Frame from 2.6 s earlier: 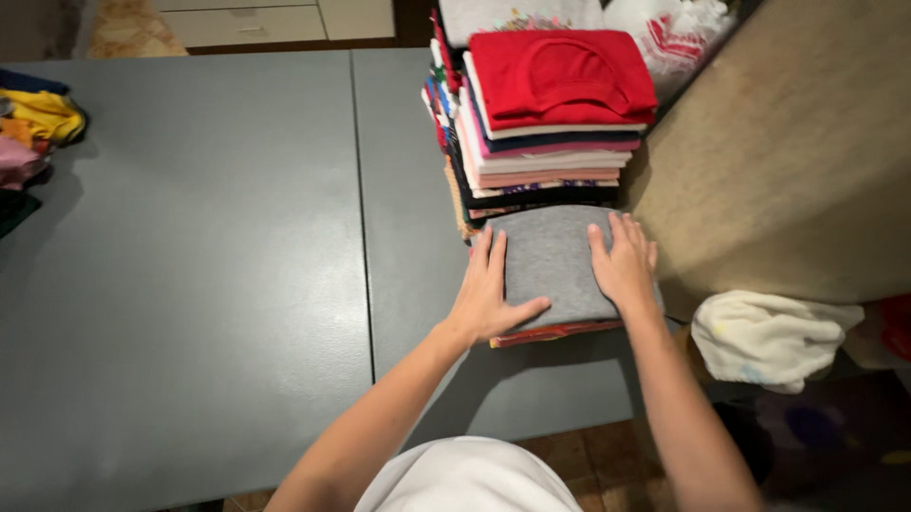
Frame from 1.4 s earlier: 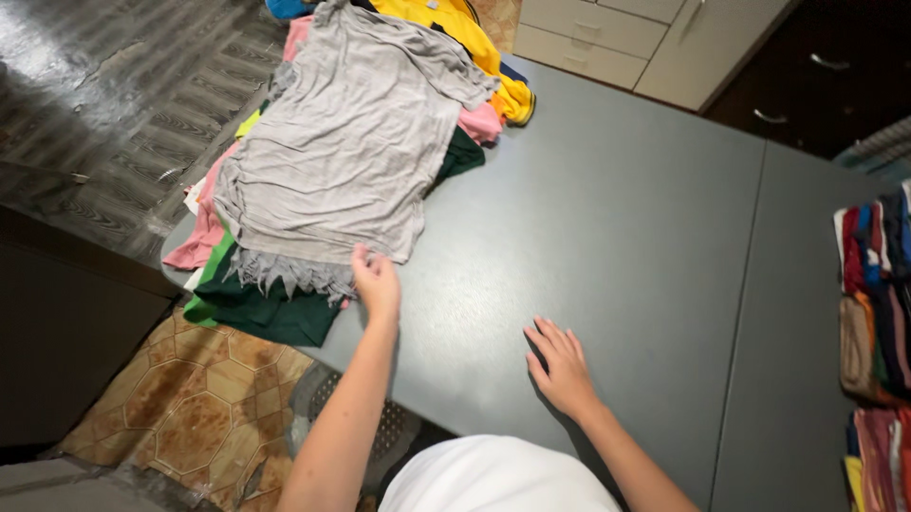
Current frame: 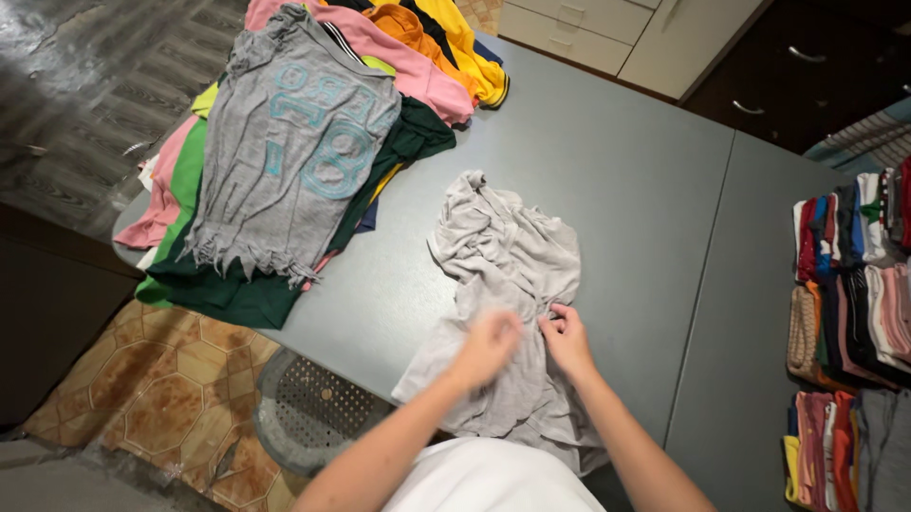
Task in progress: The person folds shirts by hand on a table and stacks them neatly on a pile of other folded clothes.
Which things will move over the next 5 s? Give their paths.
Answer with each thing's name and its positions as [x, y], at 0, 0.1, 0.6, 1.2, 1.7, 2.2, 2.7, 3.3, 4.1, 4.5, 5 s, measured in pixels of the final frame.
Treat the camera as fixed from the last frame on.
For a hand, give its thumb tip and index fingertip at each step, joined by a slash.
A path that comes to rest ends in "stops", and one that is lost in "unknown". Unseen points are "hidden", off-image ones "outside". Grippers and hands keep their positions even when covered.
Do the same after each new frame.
light gray T-shirt with pink print: [505, 306] [516, 309] [587, 330] [615, 317] [626, 321] [605, 317] [614, 329] [586, 340] [588, 334] [578, 331] [589, 308]
left hand: [515, 333]/[519, 329] [488, 295]/[475, 275] [530, 209]/[525, 207] [575, 409]/[590, 368] [590, 352]/[606, 338] [561, 385]/[553, 322] [578, 376]/[575, 348] [532, 301]/[544, 301] [575, 283]/[617, 291] [593, 300]/[621, 290] [484, 243]/[527, 257]
right hand: [544, 321]/[551, 312] [549, 328]/[550, 325] [724, 338]/[722, 329] [614, 391]/[615, 382] [667, 350]/[662, 347] [627, 370]/[603, 341] [628, 359]/[620, 335] [680, 338]/[626, 314] [658, 313]/[654, 305] [620, 335]/[612, 354] [824, 300]/[819, 279]

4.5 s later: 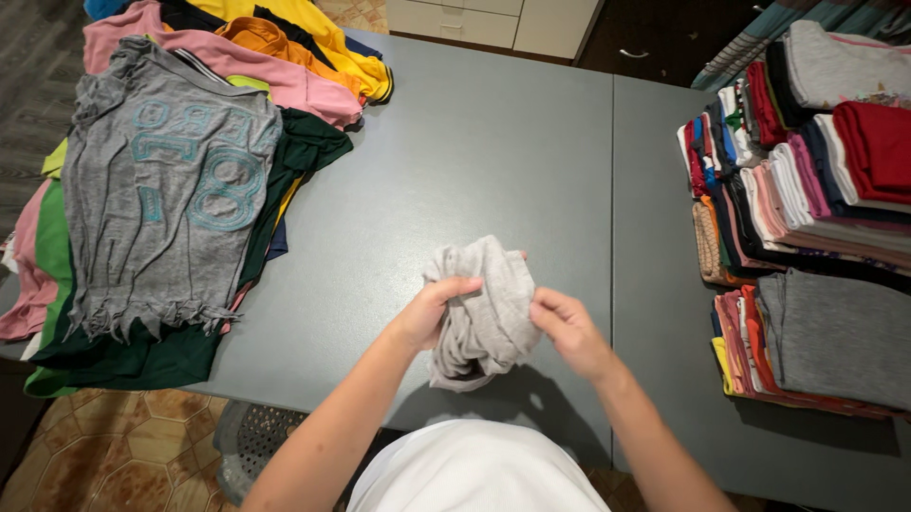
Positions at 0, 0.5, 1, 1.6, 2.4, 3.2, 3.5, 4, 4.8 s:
light gray T-shirt with pink print: [484, 310] [492, 285] [491, 299] [502, 294] [472, 314] [479, 311] [479, 291] [472, 284] [498, 274]
left hand: [479, 279]/[513, 261] [373, 247]/[427, 249] [452, 265]/[478, 271] [408, 274]/[444, 270] [466, 287]/[495, 279] [442, 322]/[458, 301] [334, 296]/[368, 269] [341, 296]/[382, 274] [315, 259]/[327, 248]
right hand: [527, 304]/[526, 323] [692, 226]/[686, 208] [480, 351]/[487, 355] [628, 257]/[607, 237] [538, 303]/[539, 289] [624, 256]/[606, 231] [682, 225]/[694, 202] [452, 338]/[441, 335] [669, 274]/[683, 257]

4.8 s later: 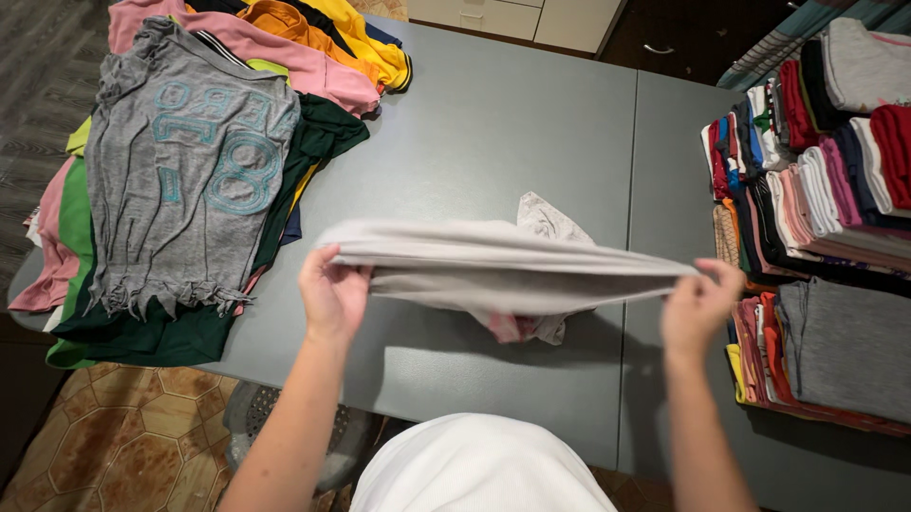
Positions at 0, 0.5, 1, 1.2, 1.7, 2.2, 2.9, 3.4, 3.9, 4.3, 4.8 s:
light gray T-shirt with pink print: [512, 270] [517, 283] [516, 282] [517, 283] [508, 288] [507, 284] [500, 290] [518, 388] [537, 34] [516, 150] [513, 152]
left hand: [331, 247]/[343, 237] [397, 320]/[388, 300] [400, 306]/[391, 303] [408, 319]/[404, 302] [362, 279]/[389, 281] [334, 289]/[327, 292] [418, 287]/[409, 264] [492, 370]/[496, 369] [340, 71]/[339, 28] [391, 237]/[396, 226] [389, 232]/[385, 219]
right hand: [688, 278]/[703, 262] [647, 312]/[652, 300] [645, 306]/[651, 298] [640, 302]/[647, 294] [650, 303]/[645, 291] [668, 292]/[682, 292] [570, 273]/[561, 242] [553, 383]/[547, 390] [736, 109]/[727, 66] [639, 259]/[624, 244] [634, 247]/[622, 238]

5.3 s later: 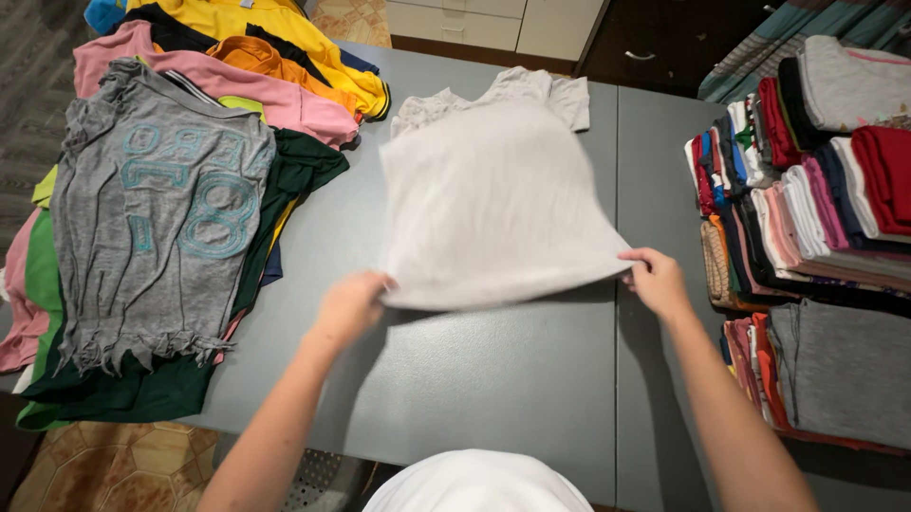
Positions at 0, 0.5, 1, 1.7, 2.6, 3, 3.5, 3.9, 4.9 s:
light gray T-shirt with pink print: [494, 196] [544, 286] [526, 302] [506, 315] [494, 324] [503, 298] [502, 269] [494, 284] [489, 286]
left hand: [375, 301]/[393, 284] [564, 353]/[569, 341] [417, 333]/[379, 299] [369, 309]/[357, 301] [402, 250]/[404, 239] [432, 211]/[408, 179] [356, 235]/[355, 215] [347, 362]/[355, 338] [350, 328]/[337, 307]
right hand: [637, 264]/[620, 256] [673, 277]/[705, 241] [570, 317]/[591, 287] [591, 328]/[612, 303] [614, 275]/[625, 260] [610, 249]/[633, 229] [544, 251]/[546, 233] [378, 370]/[376, 351] [390, 374]/[395, 339]

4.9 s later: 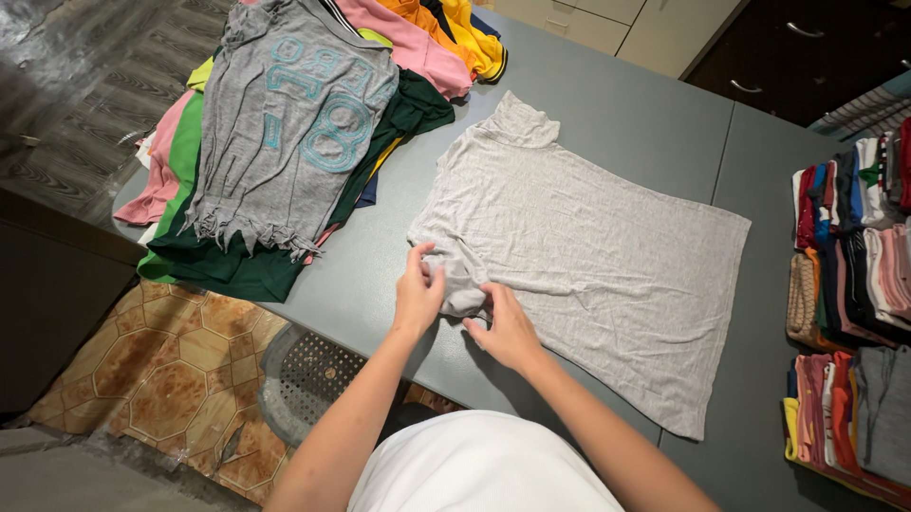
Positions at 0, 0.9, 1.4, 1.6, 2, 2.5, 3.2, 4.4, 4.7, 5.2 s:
light gray T-shirt with pink print: [576, 263] [569, 254] [569, 260] [564, 265] [565, 267] [566, 279] [565, 272] [568, 272] [561, 284] [573, 256]
left hand: [440, 270]/[430, 249] [408, 260]/[401, 260] [406, 264]/[400, 240] [393, 279]/[360, 259] [420, 353]/[425, 331] [413, 363]/[406, 353] [427, 347]/[406, 351] [405, 367]/[413, 338] [384, 370]/[393, 356] [431, 233]/[412, 221]
right hand: [470, 321]/[482, 289] [656, 350]/[665, 334] [665, 365]/[699, 343] [668, 371]/[699, 349] [596, 358]/[595, 340] [455, 345]/[458, 335] [471, 376]/[466, 368] [717, 449]/[709, 420] [724, 458]/[716, 446] [733, 360]/[724, 368]

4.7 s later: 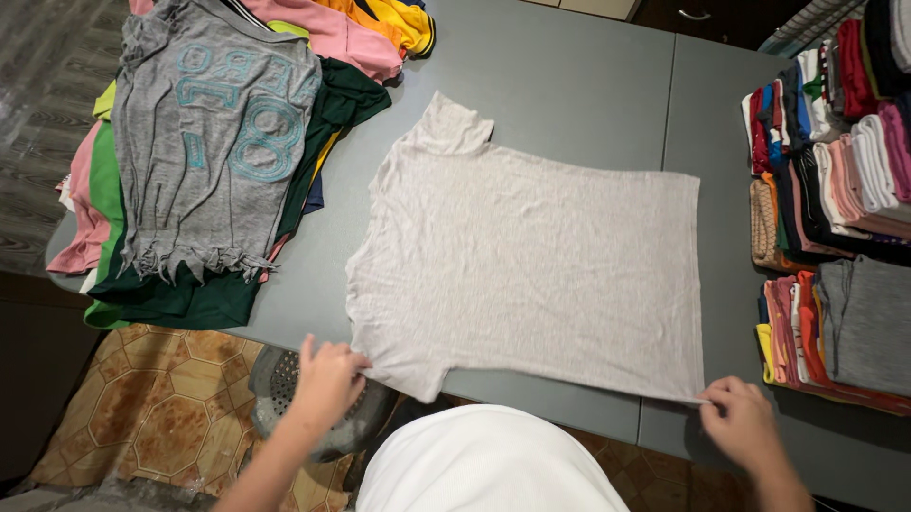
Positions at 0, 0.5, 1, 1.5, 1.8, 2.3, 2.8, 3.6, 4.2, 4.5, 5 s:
light gray T-shirt with pink print: [527, 263] [536, 233] [526, 246] [530, 250] [526, 255] [522, 268] [526, 273] [526, 267] [528, 279] [537, 271] [535, 292]
left hand: [360, 381]/[368, 366] [388, 236]/[367, 227] [345, 283]/[335, 250] [358, 262]/[342, 244] [362, 283]/[349, 260] [419, 296]/[406, 266] [433, 272]/[408, 238] [419, 201]/[391, 176] [442, 151]/[421, 139] [433, 155]/[431, 150] [384, 262]/[391, 247]
right hand: [708, 403]/[699, 394] [704, 307]/[698, 316] [694, 326]/[706, 332] [719, 320]/[725, 323] [695, 329]/[708, 331] [654, 327]/[682, 306] [461, 264]/[466, 257] [651, 234]/[678, 211] [683, 217]/[691, 215] [692, 217]/[695, 217] [702, 293]/[708, 299]

